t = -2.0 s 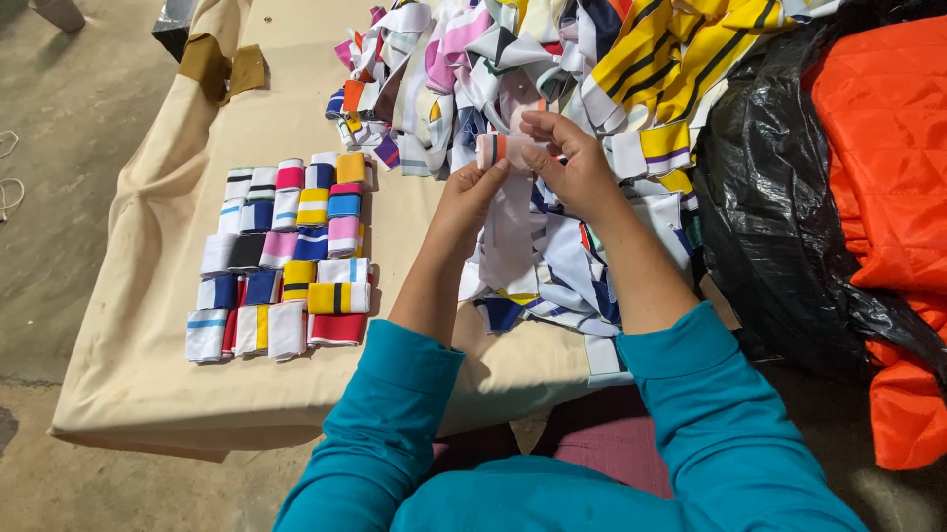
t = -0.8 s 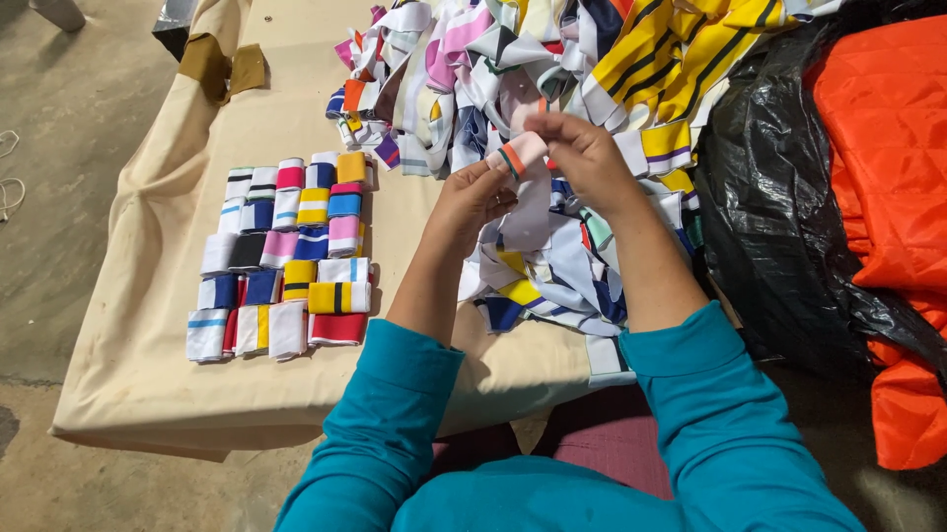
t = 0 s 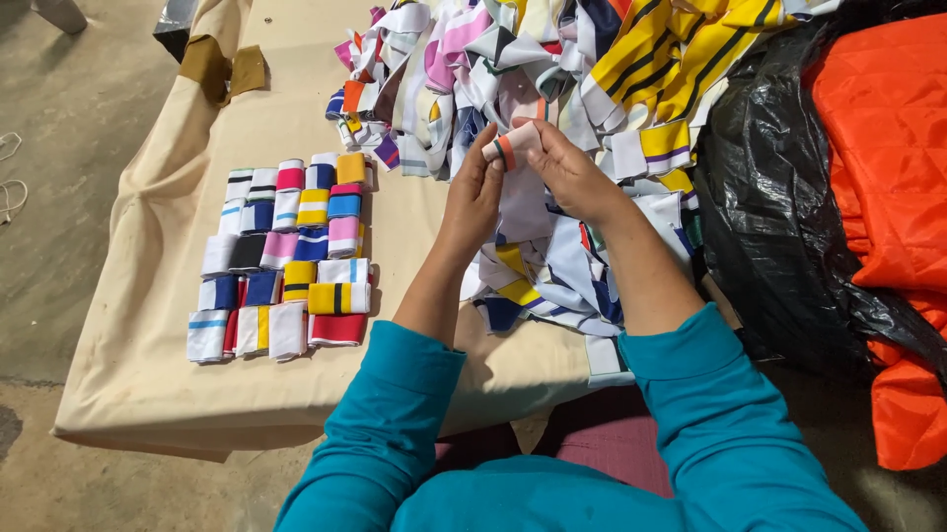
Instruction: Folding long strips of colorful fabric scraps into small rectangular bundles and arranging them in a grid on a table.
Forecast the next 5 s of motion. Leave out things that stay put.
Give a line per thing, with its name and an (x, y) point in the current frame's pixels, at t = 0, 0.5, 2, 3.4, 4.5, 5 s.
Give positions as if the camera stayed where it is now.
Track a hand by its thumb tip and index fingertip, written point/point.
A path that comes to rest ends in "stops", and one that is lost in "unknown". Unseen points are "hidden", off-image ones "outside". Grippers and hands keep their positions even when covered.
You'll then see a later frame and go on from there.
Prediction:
left hand: (494, 162)/(492, 124) (496, 147)/(521, 132) (485, 144)/(512, 158) (482, 150)/(511, 161) (499, 167)/(501, 144) (497, 164)/(497, 136)
right hand: (527, 147)/(508, 130) (534, 133)/(528, 126) (521, 165)/(518, 141) (531, 163)/(517, 144) (540, 159)/(517, 132) (531, 157)/(530, 167)

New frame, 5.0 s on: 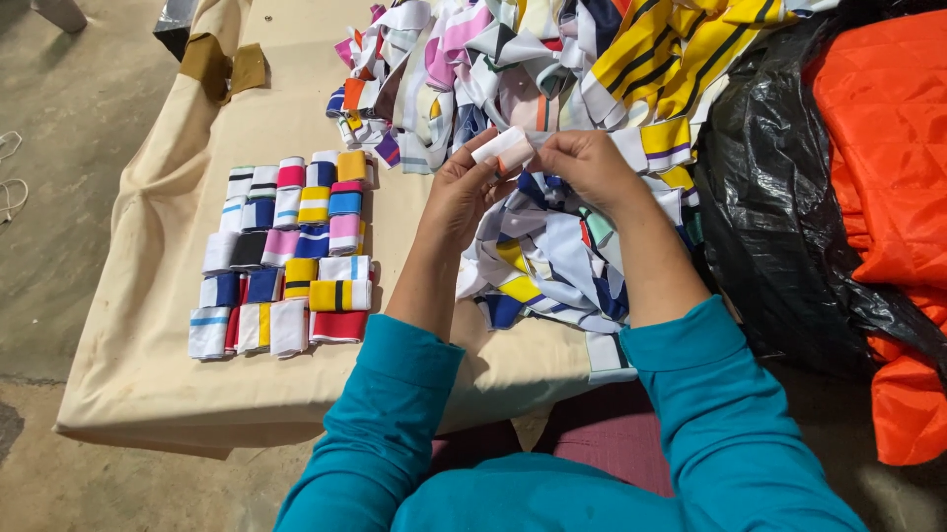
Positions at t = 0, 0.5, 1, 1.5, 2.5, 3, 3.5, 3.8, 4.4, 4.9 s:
pale pink and white fabric strip with orange stripe: (503, 149) (472, 169) (294, 306) (340, 322) (351, 326) hidden hidden hidden (340, 329) (340, 329)
left hand: (498, 161)/(497, 132) (465, 180)/(466, 155) (289, 314)/(278, 275) (338, 332)/(315, 288) (341, 327)/(351, 310) (358, 309)/(348, 279) (371, 291)/(371, 261) (377, 286)/(365, 254) (317, 334)/(307, 298) (372, 321)/(354, 281)
right hand: (531, 153)/(530, 163) (529, 235)/(531, 235) (528, 332)/(524, 310) (539, 325)/(532, 308) (537, 324)/(531, 313) stops

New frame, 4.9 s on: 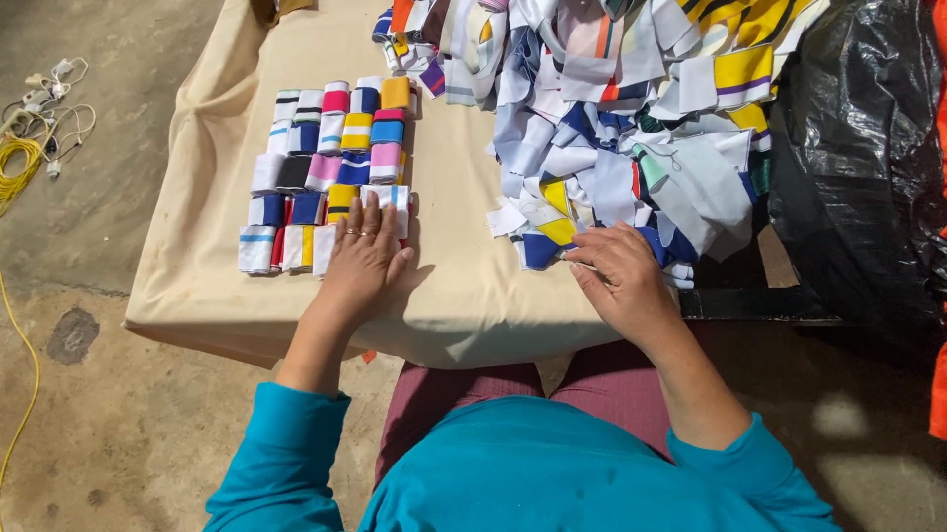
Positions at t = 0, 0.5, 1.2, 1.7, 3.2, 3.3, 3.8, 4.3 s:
left hand: (407, 249)/(392, 209) (409, 248)/(395, 211) (319, 212)/(305, 208) (300, 211)/(291, 200) (305, 216)/(309, 202) (301, 216)/(309, 202) (287, 236)/(295, 228) (308, 272)/(304, 233)

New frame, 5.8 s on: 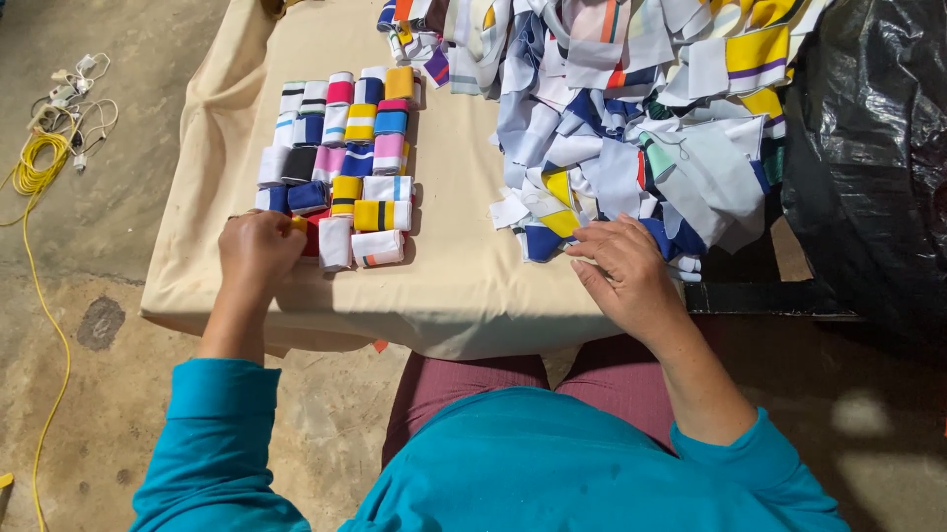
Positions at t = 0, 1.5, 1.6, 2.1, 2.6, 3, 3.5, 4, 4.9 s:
left hand: (299, 233)/(290, 227) (308, 235)/(315, 220) (310, 235)/(319, 216) (306, 239)/(314, 214) (311, 230)/(317, 210) (300, 235)/(297, 216) (296, 236)/(304, 223) (310, 195)/(314, 175) (574, 116)/(582, 91)
right hand: (572, 263)/(570, 255) (572, 264)/(569, 255) (572, 264)/(569, 256) (572, 264)/(570, 256) (571, 264)/(569, 256) (571, 263)/(569, 255) (571, 264)/(569, 255) (579, 259)/(577, 248) outside

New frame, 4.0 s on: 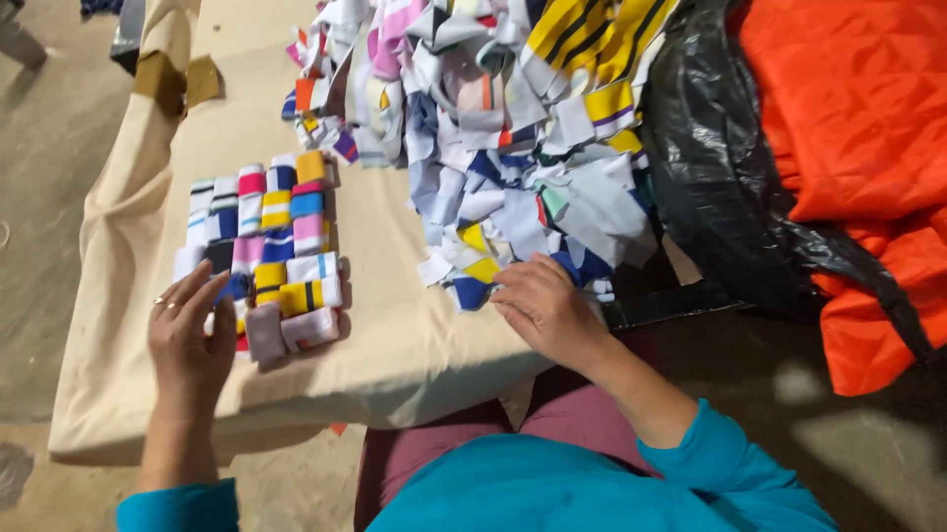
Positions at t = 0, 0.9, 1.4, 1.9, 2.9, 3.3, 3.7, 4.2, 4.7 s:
yellow and white fabric strip with black stripes: hidden (555, 33) (484, 143) (504, 187) (478, 195) (469, 171) (464, 146) (455, 175) (457, 171)
left hand: (224, 297)/(225, 277) (463, 183)/(466, 160) (502, 241)/(499, 214) (456, 249)/(452, 180) (440, 136)/(451, 129) (440, 116)/(447, 116) (475, 148)/(474, 143) (443, 138)/(464, 146) (436, 141)/(457, 147)
right hand: (497, 306)/(493, 296) (561, 33)/(547, 22) (397, 272)/(391, 282) (502, 111)/(503, 119) (464, 140)/(468, 156) (449, 124)/(448, 103) (451, 104)/(457, 108) (453, 139)/(450, 127) (473, 143)/(447, 134)

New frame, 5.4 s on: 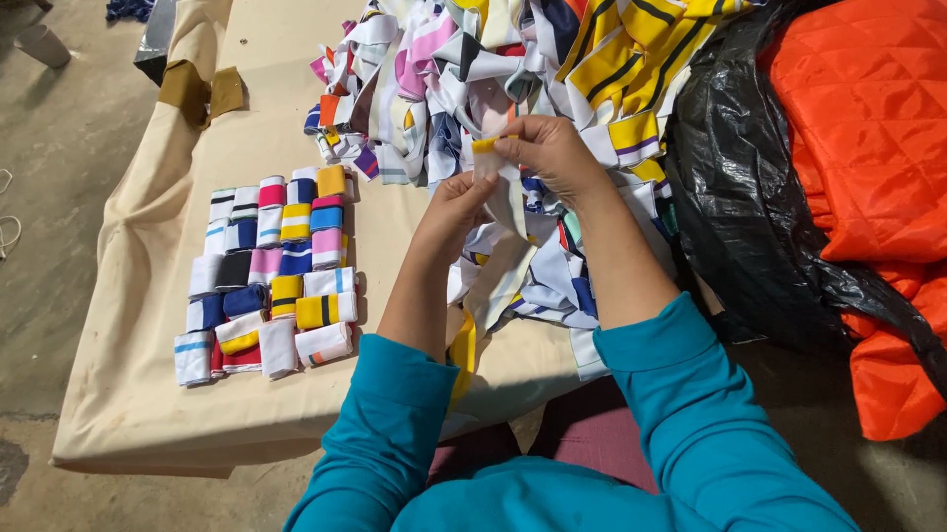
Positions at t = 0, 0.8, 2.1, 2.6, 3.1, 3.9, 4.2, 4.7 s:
yellow and white fabric strip with black stripes: (493, 174) (478, 180) (483, 170) (475, 176) (479, 173) (495, 158) (510, 166) (503, 176)
left hand: (497, 174)/(507, 181) (455, 151)/(482, 157) (482, 166)/(492, 181) (473, 160)/(483, 173) (479, 178)/(484, 157) (501, 178)/(514, 175) (502, 208)/(519, 200) (499, 154)/(502, 137)
right hand: (490, 142)/(495, 138) (493, 174)/(476, 160) (490, 146)/(487, 132) (486, 170)/(479, 156) (500, 153)/(477, 142) (503, 123)/(505, 122) (526, 102)/(528, 106) (514, 114)/(511, 106)

